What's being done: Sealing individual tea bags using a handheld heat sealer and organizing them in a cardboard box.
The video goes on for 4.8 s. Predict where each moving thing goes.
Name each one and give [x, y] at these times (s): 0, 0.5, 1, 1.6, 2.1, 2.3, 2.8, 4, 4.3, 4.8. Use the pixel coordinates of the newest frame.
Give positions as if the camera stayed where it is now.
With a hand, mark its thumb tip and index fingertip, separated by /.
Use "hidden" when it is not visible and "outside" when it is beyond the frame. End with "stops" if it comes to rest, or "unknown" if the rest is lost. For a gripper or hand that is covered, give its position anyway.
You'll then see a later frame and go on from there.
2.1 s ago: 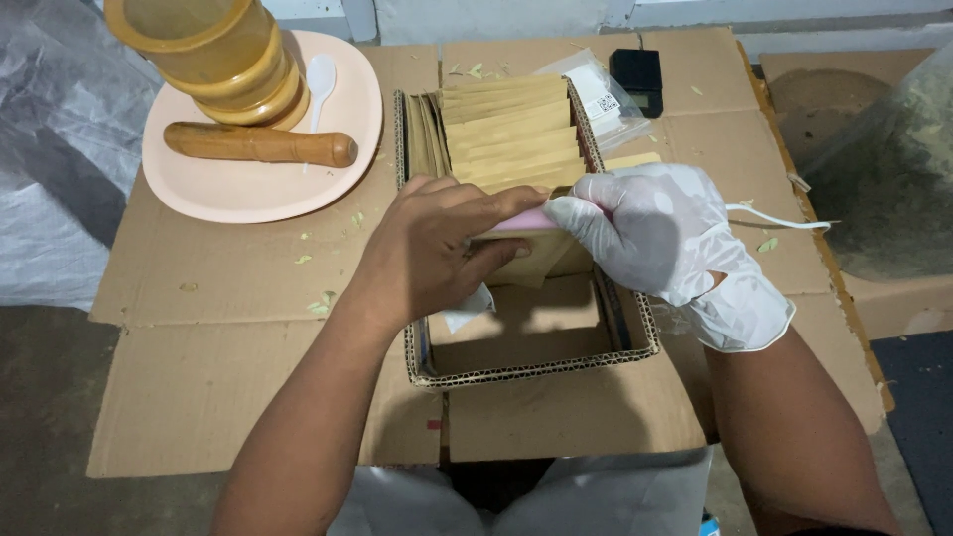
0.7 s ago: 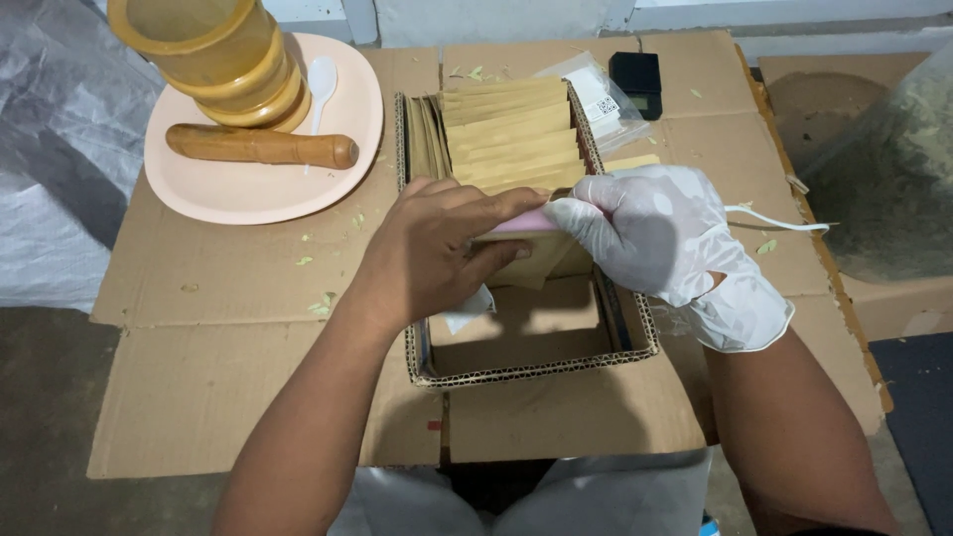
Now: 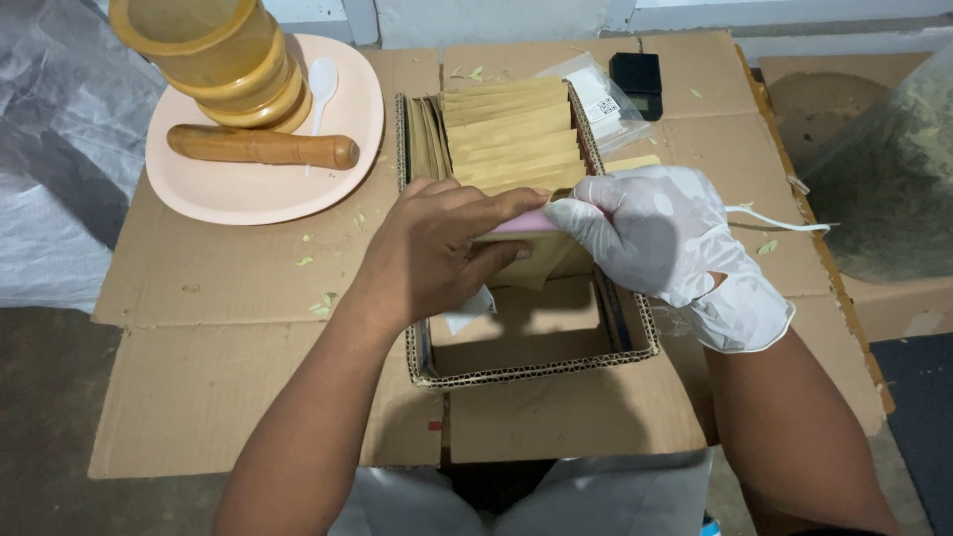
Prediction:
pink handheld heat sealer: [536, 222] [536, 222] [536, 221] [537, 221] [537, 222] [537, 222] [536, 223] [534, 221] [545, 216] [643, 164]
kraft paper sachet: [539, 261] [539, 260] [539, 260] [539, 260] [540, 261] [540, 261] [534, 263] [527, 262] [531, 266] [520, 252]
left hand: [525, 250]/[539, 202] [524, 252]/[539, 200] [525, 250]/[539, 202] [526, 251]/[539, 203] [527, 252]/[541, 204] [525, 252]/[540, 202] [521, 251]/[539, 204] [525, 249]/[539, 198] [534, 264]/[530, 155] [525, 240]/[498, 134]
right hand: [559, 203]/[600, 231] [557, 203]/[598, 231] [557, 202]/[602, 229] [555, 204]/[606, 231] [557, 203]/[597, 231] [560, 203]/[601, 233] [554, 205]/[601, 234] [550, 199]/[612, 240] [563, 203]/[608, 240] [638, 185]/[634, 127]

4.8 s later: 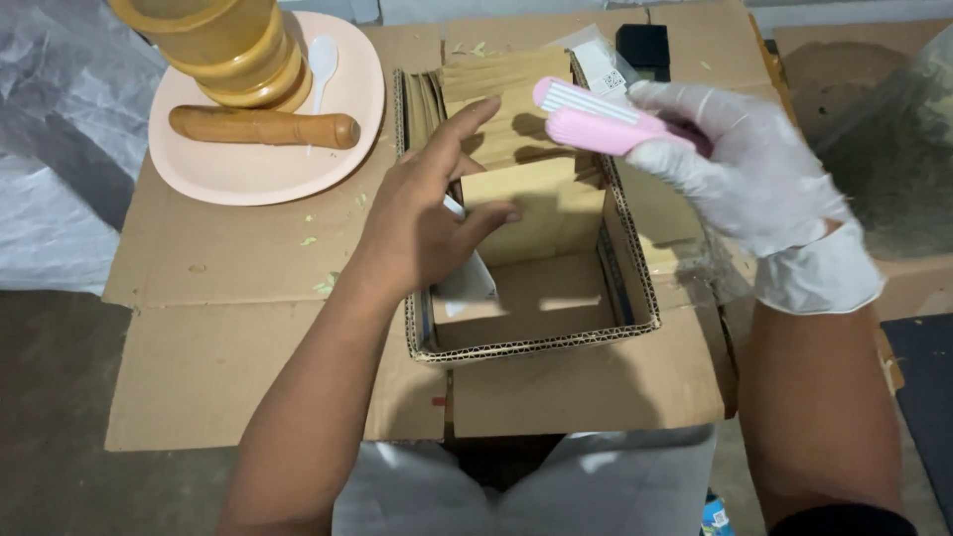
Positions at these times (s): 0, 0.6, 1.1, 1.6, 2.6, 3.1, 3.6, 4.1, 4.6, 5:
pink handheld heat sealer: [643, 131] [707, 153] [822, 142] [840, 130] [760, 163] stops
kraft paper sachet: [521, 208] [521, 208] [521, 208] [521, 208] [521, 208] [521, 208] [563, 190] [531, 217] [533, 228] [535, 231]
left hand: [523, 214]/[495, 103] [540, 184]/[528, 87] [724, 182]/[719, 134] [740, 159]/[734, 136] [576, 152]/[608, 65] [480, 216]/[491, 142] [505, 218]/[506, 174] [504, 203]/[515, 192] [500, 233]/[494, 212] [502, 213]/[512, 217]
right hand: [638, 155]/[636, 95] [677, 210]/[670, 128] [746, 192]/[777, 168] [768, 182]/[805, 164] [637, 146]/[647, 102] [518, 203]/[504, 152] [590, 158]/[598, 111] [574, 183]/[569, 137] [571, 217]/[585, 191] [575, 226]/[582, 200]

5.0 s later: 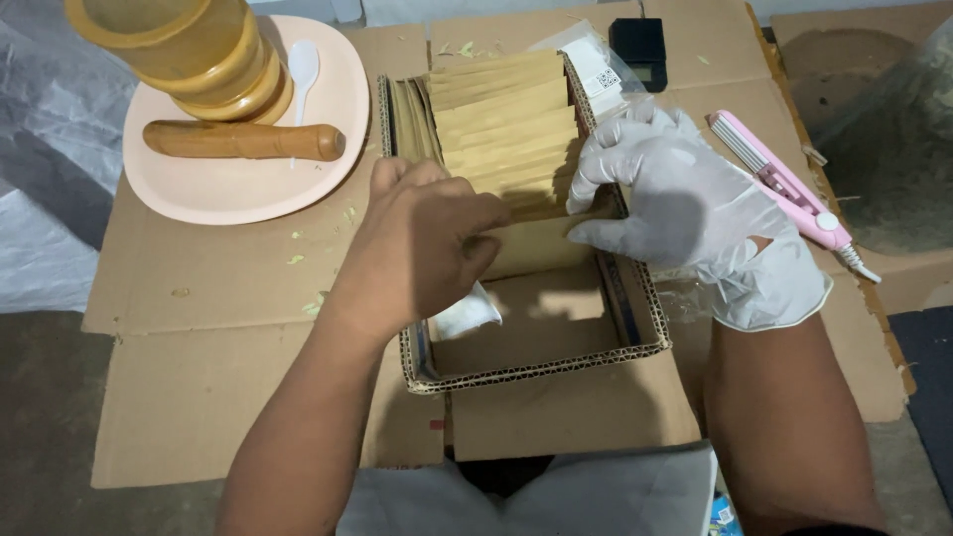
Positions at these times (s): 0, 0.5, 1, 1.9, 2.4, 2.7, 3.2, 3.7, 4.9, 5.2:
kraft paper sachet: [532, 249] [528, 250] [486, 251] stops
left hand: [496, 233]/[507, 236] [504, 257]/[496, 224] [546, 284]/[518, 106] [551, 296]/[508, 100] [552, 292]/[501, 100] [551, 293]/[502, 105] [548, 292]/[507, 109] [537, 262]/[488, 95] [439, 244]/[451, 230] [452, 245]/[453, 227]
right hand: [574, 240]/[580, 213] [567, 251]/[568, 212] [530, 217]/[561, 53] [495, 179]/[538, 41] [507, 175]/[535, 65] [499, 204]/[512, 120] [498, 205]/[511, 123] [508, 193]/[507, 125] [501, 299]/[475, 286] [483, 319]/[477, 315]

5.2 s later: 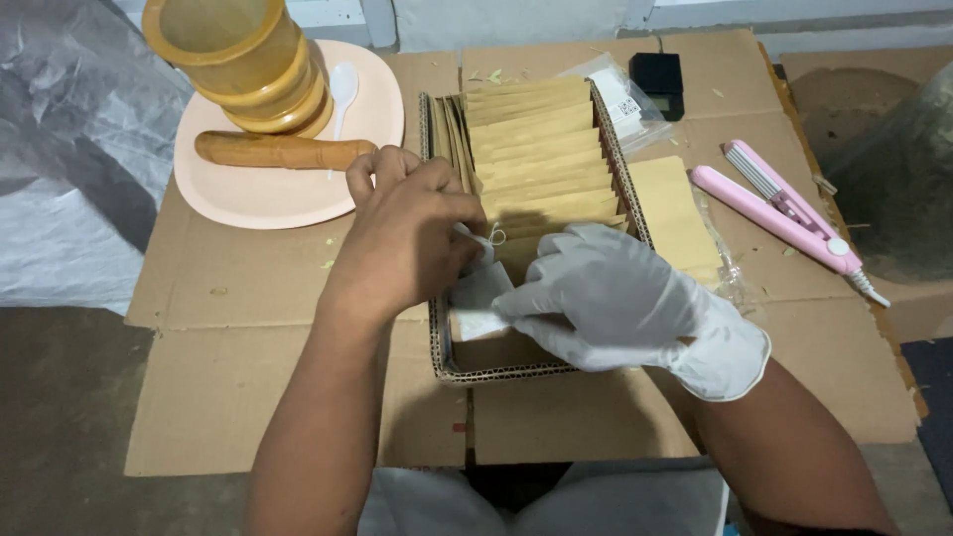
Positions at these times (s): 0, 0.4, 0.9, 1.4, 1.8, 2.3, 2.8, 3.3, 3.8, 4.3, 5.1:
pink handheld heat sealer: [780, 213] [780, 213] [780, 213] [780, 213] [780, 213] [780, 213] [780, 213] [780, 213] [780, 213] [788, 201] [797, 187]
white tea bag: [482, 316] [483, 315] [551, 258] [538, 265] [548, 269] stops
left hand: [483, 254]/[485, 238] [484, 258]/[486, 241] [496, 271]/[495, 233] [526, 257]/[516, 240] [542, 260]/[526, 255] [530, 238]/[527, 247] [568, 267]/[569, 186] [551, 279]/[562, 193] [557, 281]/[558, 197] [572, 247]/[589, 170] [756, 257]/[777, 141]
right hand: [513, 323]/[507, 320] [512, 327]/[499, 322] [567, 243]/[537, 216] [563, 241]/[539, 201] [591, 231]/[548, 195] [563, 239]/[548, 200] [595, 221]/[589, 171] [578, 229]/[572, 192] [581, 226]/[577, 196] [635, 218]/[619, 172] [748, 224]/[772, 162]

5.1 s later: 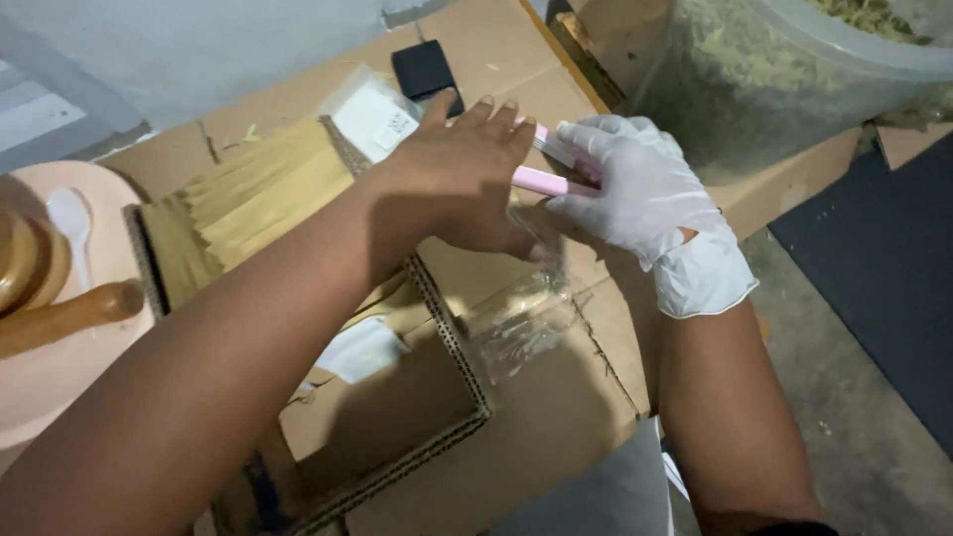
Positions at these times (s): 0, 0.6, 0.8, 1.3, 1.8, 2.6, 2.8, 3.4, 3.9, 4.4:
pink handheld heat sealer: [566, 171] [569, 171] [554, 182] [447, 245] [213, 394] [270, 354] [294, 345] [298, 351] [311, 336] [298, 346]
white tea bag: [357, 350] [357, 350] [357, 350] [357, 350] [357, 350] [355, 346] [354, 346] [352, 349] [327, 345] [315, 343]
left hand: [553, 261]/[538, 121] [514, 216]/[539, 107] [533, 194]/[517, 154] [426, 256]/[411, 199] [283, 346]/[246, 280] [317, 361]/[286, 345] [306, 357]/[285, 366] [305, 348]/[293, 350] [274, 341]/[266, 344] [264, 355]/[223, 326]
right hand: [547, 215]/[552, 136] [578, 197]/[555, 121] [556, 207]/[533, 145] [462, 278]/[442, 173] [350, 334]/[238, 258] [340, 332]/[282, 241] [361, 317]/[301, 248] [354, 315]/[307, 253] [378, 308]/[318, 243] [367, 322]/[327, 246]

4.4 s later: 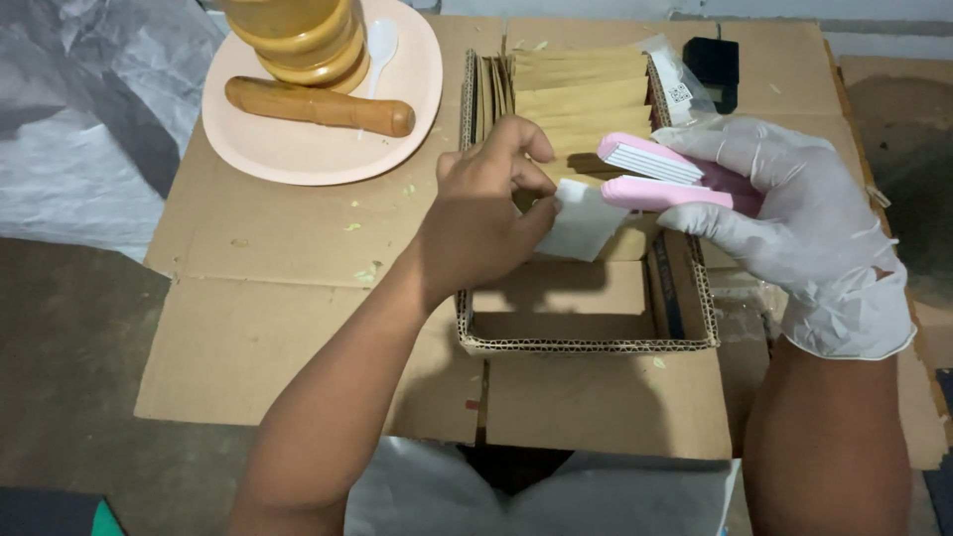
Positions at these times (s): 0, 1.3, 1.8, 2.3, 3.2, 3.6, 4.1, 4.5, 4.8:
pink handheld heat sealer: [700, 185] [665, 198] [662, 203] [659, 203] [655, 204] [651, 202] stops
white tea bag: [581, 222] [590, 231] [587, 235] [585, 235] [595, 239] [583, 242] stops
left hand: [554, 206]/[544, 165] [557, 221]/[543, 177] [558, 219]/[540, 184] [559, 217]/[537, 185] [603, 235]/[582, 138] [589, 218]/[581, 184] [586, 216]/[575, 185] stops
right hand: [676, 216]/[672, 143] [639, 220]/[634, 165] [640, 224]/[632, 162] [633, 220]/[626, 163] [637, 218]/[620, 168] [629, 228]/[618, 150] [645, 213]/[655, 93] [648, 215]/[660, 83] [643, 211]/[635, 104]

